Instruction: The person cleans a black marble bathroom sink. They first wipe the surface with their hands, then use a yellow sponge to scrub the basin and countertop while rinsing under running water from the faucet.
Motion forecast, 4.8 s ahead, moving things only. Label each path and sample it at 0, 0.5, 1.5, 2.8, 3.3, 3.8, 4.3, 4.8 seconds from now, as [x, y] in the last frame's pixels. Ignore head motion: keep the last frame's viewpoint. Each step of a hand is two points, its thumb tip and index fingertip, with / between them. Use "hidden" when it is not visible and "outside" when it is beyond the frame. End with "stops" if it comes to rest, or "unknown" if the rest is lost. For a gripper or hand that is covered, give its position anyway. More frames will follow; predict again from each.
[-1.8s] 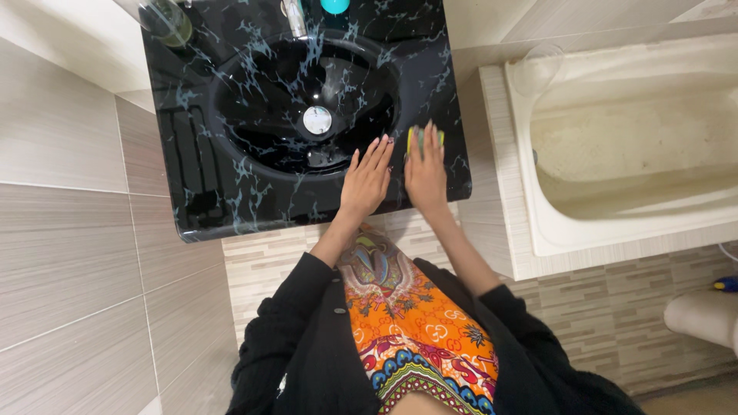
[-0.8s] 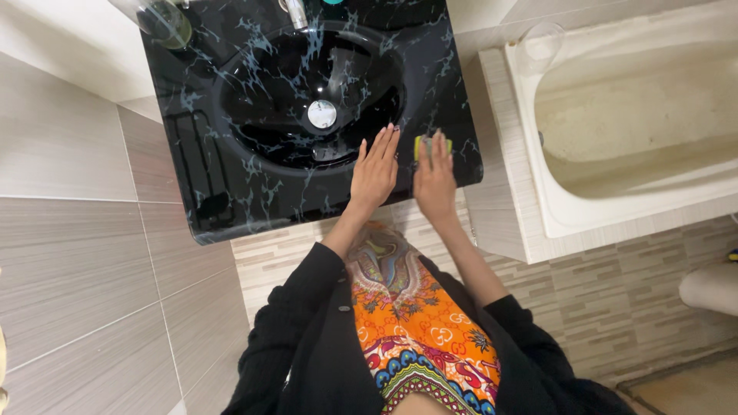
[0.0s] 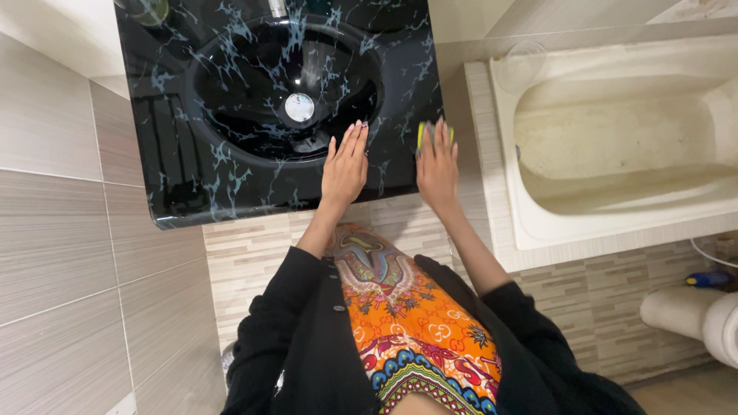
yellow sponge with patterned top: [435, 138] [384, 170] [423, 105] [411, 69] [379, 153] [378, 153] [319, 171] [358, 161]
left hand: [363, 155]/[363, 125] [351, 151]/[352, 123] [351, 154]/[352, 124] [364, 155]/[356, 126] [356, 151]/[351, 123] [394, 158]/[385, 126] [334, 171]/[323, 145] [375, 162]/[364, 133]
right hand: [419, 153]/[427, 126] [380, 191]/[376, 166] [409, 122]/[411, 93] [393, 88]/[398, 54] [385, 155]/[376, 133] [407, 123]/[405, 101] stops

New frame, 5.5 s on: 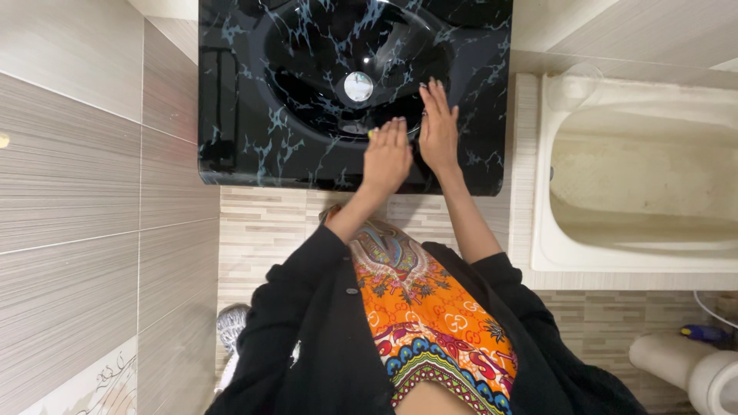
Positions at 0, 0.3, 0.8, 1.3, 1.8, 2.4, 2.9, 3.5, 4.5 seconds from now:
yellow sponge with patterned top: [389, 144] [376, 153] [304, 137] [293, 130] [292, 136] [269, 127] [253, 122] [262, 121] [271, 128]
left hand: [408, 148]/[400, 119] [390, 162]/[390, 129] [318, 143]/[315, 113] [324, 136]/[315, 105] [335, 151]/[310, 114] [307, 124]/[276, 93] [287, 128]/[257, 93] [294, 124]/[266, 93] [309, 140]/[286, 102]
right hand: [429, 114]/[424, 86] [422, 115]/[418, 90] [390, 116]/[385, 101] [383, 115]/[380, 101] [377, 115]/[376, 104] [344, 117]/[342, 104] [340, 118]/[338, 109] [338, 116]/[338, 115] [336, 118]/[339, 118]

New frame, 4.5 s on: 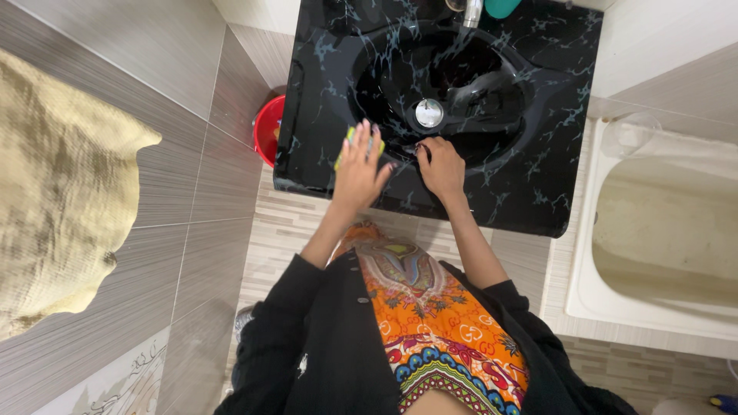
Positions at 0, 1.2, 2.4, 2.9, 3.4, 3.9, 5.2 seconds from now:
yellow sponge with patterned top: [359, 150] [380, 157] [335, 132] [362, 150] [342, 111] [315, 60] [324, 49]
left hand: [393, 165]/[377, 128] [404, 176]/[392, 138] [359, 139]/[343, 105] [388, 160]/[378, 127] [369, 123]/[352, 89] [347, 63]/[322, 28] [359, 64]/[334, 32]

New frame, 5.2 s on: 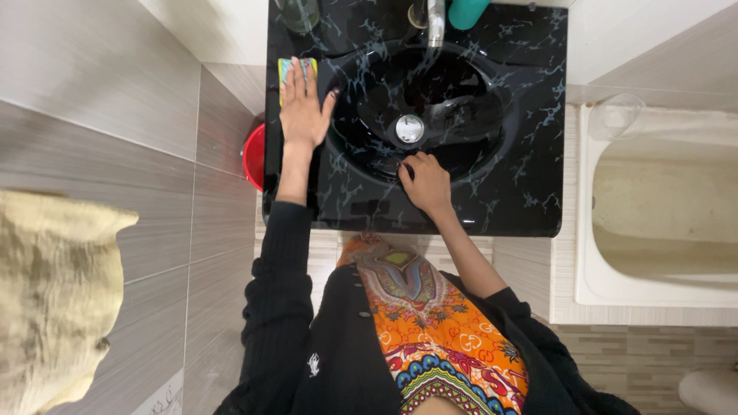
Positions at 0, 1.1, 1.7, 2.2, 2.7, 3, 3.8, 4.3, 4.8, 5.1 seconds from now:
yellow sponge with patterned top: [297, 82] [282, 58] [288, 136] [282, 87] [292, 102] [323, 150] hidden hidden hidden hidden
left hand: [334, 92]/[305, 64] [323, 65]/[288, 38] [328, 143]/[294, 118] [321, 94]/[286, 67] [331, 113]/[296, 83] [363, 167]/[333, 134] [390, 205]/[372, 172] [474, 217]/[448, 179] [415, 208]/[383, 173] [427, 213]/[394, 179]
right hand: [401, 167]/[405, 166] [402, 166]/[406, 165] [400, 165]/[404, 163] [400, 165]/[403, 162] [399, 167]/[402, 156] [401, 166]/[403, 154] [378, 199]/[379, 164] [447, 205]/[454, 172] [393, 194]/[391, 164] [402, 202]/[397, 173]

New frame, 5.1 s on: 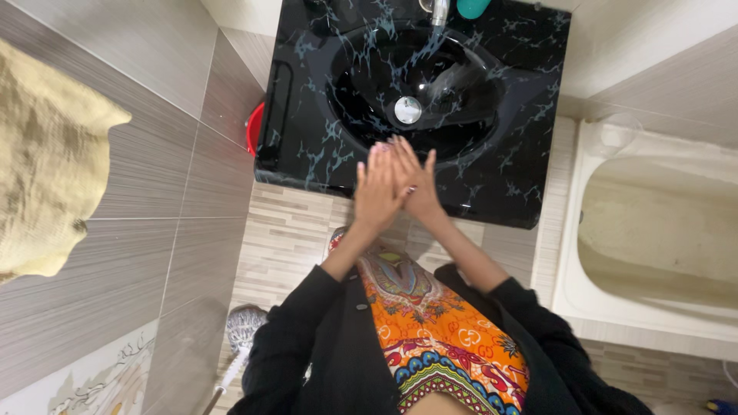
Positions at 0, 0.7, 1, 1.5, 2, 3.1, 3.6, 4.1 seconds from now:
yellow sponge with patterned top: hidden hidden [324, 151] [314, 146] [303, 140] [285, 100] [284, 153] [284, 81]
left hand: [413, 186]/[385, 149] [395, 188]/[373, 147] [351, 180]/[325, 144] [311, 152]/[283, 118] [329, 143]/[298, 114] [313, 101]/[278, 72] [307, 156]/[280, 125] [309, 78]/[276, 51]
right hand: [392, 174]/[389, 144] [378, 167]/[379, 139] [333, 163]/[330, 133] [294, 141]/[287, 109] [332, 147]/[327, 119] stops

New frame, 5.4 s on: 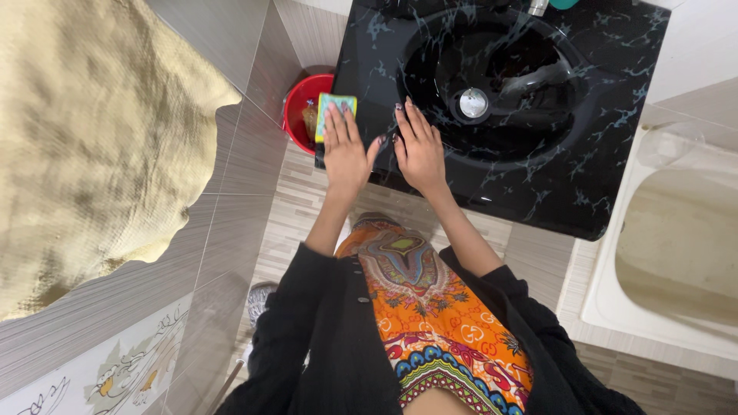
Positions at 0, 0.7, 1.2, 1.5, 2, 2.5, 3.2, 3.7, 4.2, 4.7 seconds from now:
yellow sponge with patterned top: [336, 119] [338, 140] [340, 105] [333, 137] [363, 95] [358, 137] [408, 146] [359, 69] [400, 132] [373, 34]
left hand: [381, 137]/[344, 108] [369, 156]/[338, 118] [370, 114]/[340, 78] [360, 154]/[332, 115] [393, 106]/[370, 68] [388, 158]/[367, 115] [428, 167]/[421, 126] [389, 76]/[363, 41] [420, 159]/[414, 114] [401, 45]/[379, 7]
right hand: [398, 138]/[400, 107] [398, 136]/[400, 106] [397, 138]/[399, 108] [396, 137]/[398, 106] [400, 138]/[402, 106] [407, 138]/[411, 106] [468, 137]/[473, 116] [459, 141]/[459, 125] [458, 140]/[458, 123] [455, 139]/[454, 128]

